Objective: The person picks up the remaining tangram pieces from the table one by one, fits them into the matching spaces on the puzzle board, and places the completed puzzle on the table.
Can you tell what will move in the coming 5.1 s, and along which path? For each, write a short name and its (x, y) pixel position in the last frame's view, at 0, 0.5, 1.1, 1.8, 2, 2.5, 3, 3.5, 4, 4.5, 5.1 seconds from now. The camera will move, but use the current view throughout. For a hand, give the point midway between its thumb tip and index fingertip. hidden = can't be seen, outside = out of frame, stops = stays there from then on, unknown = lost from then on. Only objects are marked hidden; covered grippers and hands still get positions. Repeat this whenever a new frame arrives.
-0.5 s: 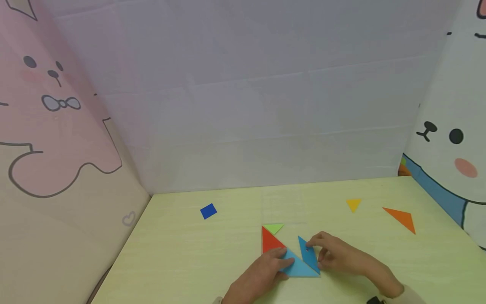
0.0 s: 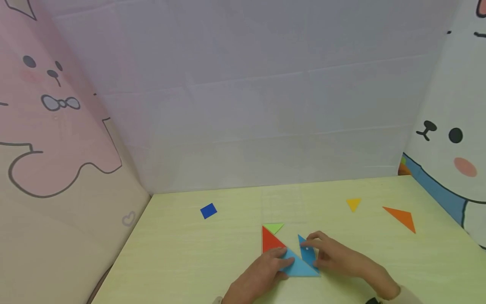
left hand: (290, 269) (291, 270) (290, 270) (289, 269) (285, 264) (271, 248) (261, 236) (251, 226) (247, 221) (242, 216) (234, 213)
right hand: (306, 257) (304, 263) (303, 267) stops

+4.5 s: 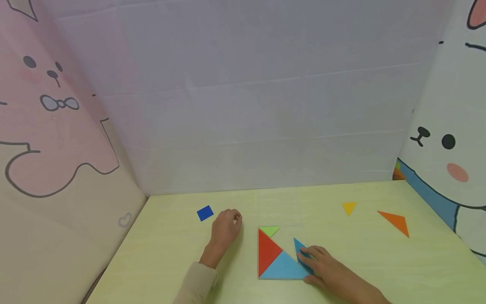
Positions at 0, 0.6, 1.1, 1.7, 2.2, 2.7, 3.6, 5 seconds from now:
left hand: (239, 219) (231, 215) (224, 212) (216, 210) (211, 212) (207, 211) stops

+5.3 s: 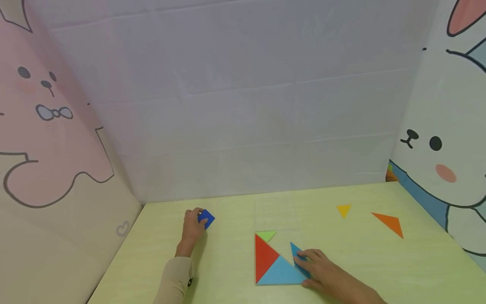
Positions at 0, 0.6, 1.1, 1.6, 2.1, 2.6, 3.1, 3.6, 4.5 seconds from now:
dark blue square tangram piece: (206, 219) (211, 217) (218, 216) (227, 216) (235, 219) (244, 222) (253, 226) (260, 231) (268, 236)
left hand: (203, 215) (209, 212) (216, 211) (225, 212) (233, 215) (242, 217) (251, 222) (260, 226) (268, 231)

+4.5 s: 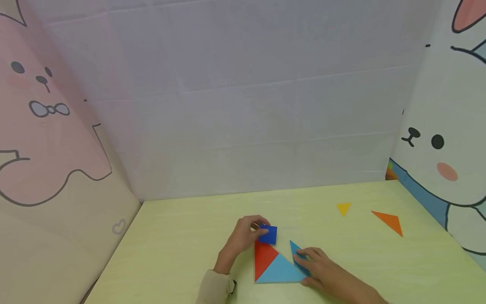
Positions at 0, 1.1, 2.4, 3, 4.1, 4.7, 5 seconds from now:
dark blue square tangram piece: (267, 235) (274, 237) (277, 240) stops
left hand: (267, 230) (273, 232) (276, 236) (279, 239) (281, 242) stops

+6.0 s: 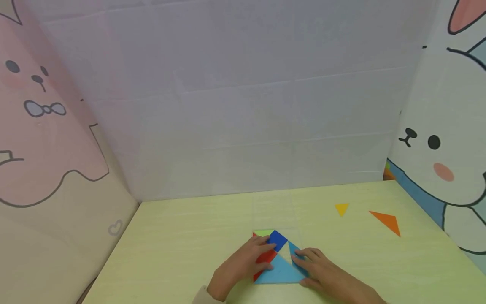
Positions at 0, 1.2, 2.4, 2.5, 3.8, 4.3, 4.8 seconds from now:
right hand: (293, 272) (295, 265) (309, 241) (311, 240) (331, 224) (337, 219) (342, 215)

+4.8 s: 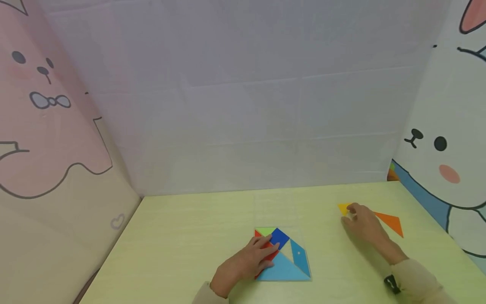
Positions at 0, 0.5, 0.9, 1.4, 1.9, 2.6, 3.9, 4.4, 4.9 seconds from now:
small yellow triangle tangram piece: (345, 208) (345, 208) (345, 208) (345, 208) (345, 207) (346, 207) (343, 212) (339, 216) (334, 219)

